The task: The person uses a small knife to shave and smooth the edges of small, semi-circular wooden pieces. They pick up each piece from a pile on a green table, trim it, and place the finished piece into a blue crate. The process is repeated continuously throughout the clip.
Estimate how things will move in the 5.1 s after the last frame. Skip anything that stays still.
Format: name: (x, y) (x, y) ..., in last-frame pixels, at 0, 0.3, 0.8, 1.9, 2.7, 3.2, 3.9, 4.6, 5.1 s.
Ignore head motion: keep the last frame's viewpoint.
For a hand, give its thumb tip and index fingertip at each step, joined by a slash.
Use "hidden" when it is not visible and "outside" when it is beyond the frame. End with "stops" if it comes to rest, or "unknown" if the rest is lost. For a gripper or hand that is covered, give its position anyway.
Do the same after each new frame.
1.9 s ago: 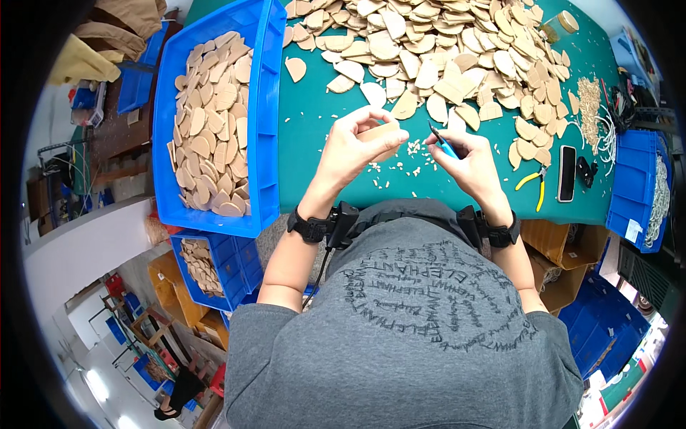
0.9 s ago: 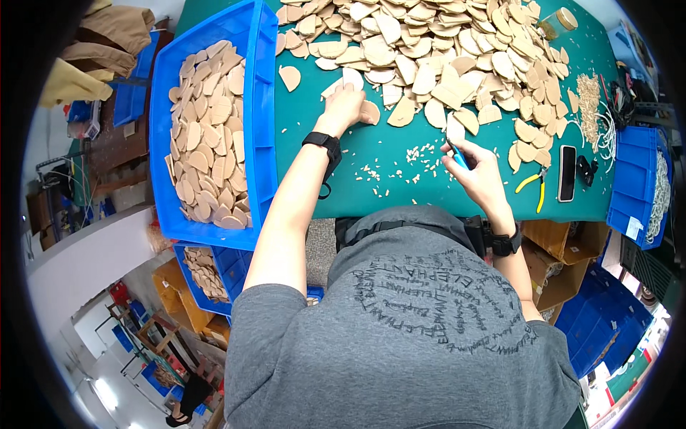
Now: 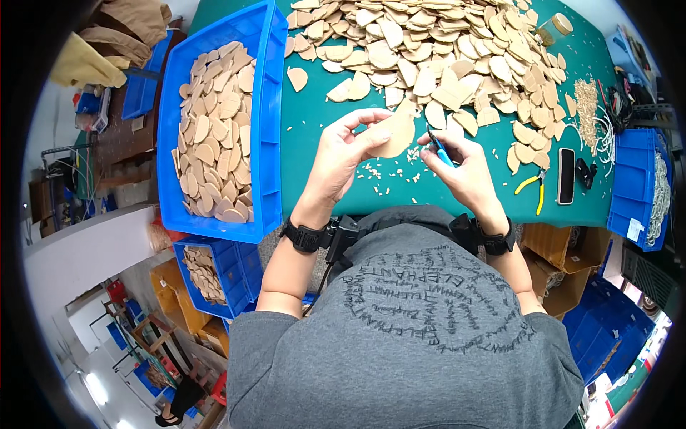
blue-handled cutter: (439, 149) (435, 152) (436, 150) (435, 151) (434, 150) (391, 177) (382, 123) (387, 189) (458, 158)
left hand: (389, 133)/(387, 115) (404, 139)/(405, 124) (406, 141)/(403, 123) (406, 144)/(405, 129) (218, 112)/(206, 121) (453, 153)/(455, 134) (469, 170)/(473, 150) (432, 142)/(430, 128) (366, 91)/(352, 83)
right hand: (422, 155)/(421, 143) (421, 159)/(423, 140) (422, 159)/(422, 137) (426, 159)/(423, 148) (414, 157)/(415, 147) (388, 180)/(373, 164) (380, 133)/(370, 118) (395, 185)/(378, 180) (439, 160)/(442, 149)

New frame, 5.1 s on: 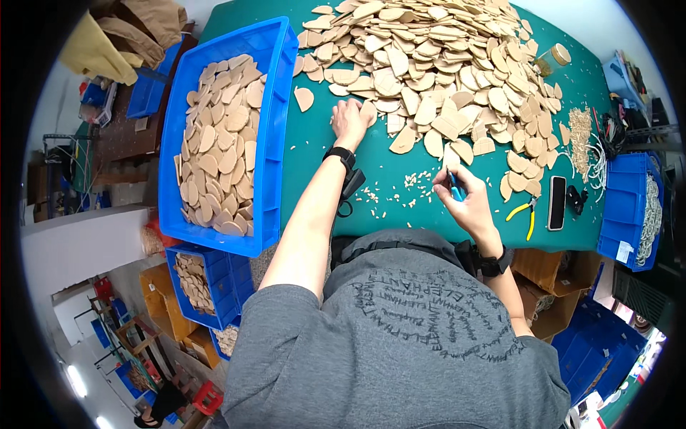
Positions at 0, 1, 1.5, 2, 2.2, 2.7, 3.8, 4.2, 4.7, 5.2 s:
blue-handled cutter: (454, 187) (429, 183) (428, 182) (429, 182) (427, 181) (438, 177) (432, 187) (456, 185) (450, 203) (443, 187)
semi-circular wooden piece: (368, 112) (391, 177) (390, 177) (391, 176) (390, 174) (384, 168) (388, 183) (377, 169) (366, 156) hidden
left hand: (371, 116)/(357, 106) (406, 174)/(407, 162) (402, 175)/(402, 162) (404, 175)/(404, 163) (404, 175)/(404, 163) (404, 171)/(402, 165) (410, 183)/(411, 173) (390, 140)/(377, 159) (367, 131)/(357, 150) (326, 118)/(316, 107)
right hand: (437, 188)/(441, 178) (413, 190)/(413, 177) (417, 190)/(416, 178) (416, 189)/(414, 177) (417, 188)/(413, 177) (424, 184)/(422, 177) (427, 190)/(425, 174) (439, 183)/(441, 171) (431, 205)/(431, 193) (429, 192)/(430, 188)

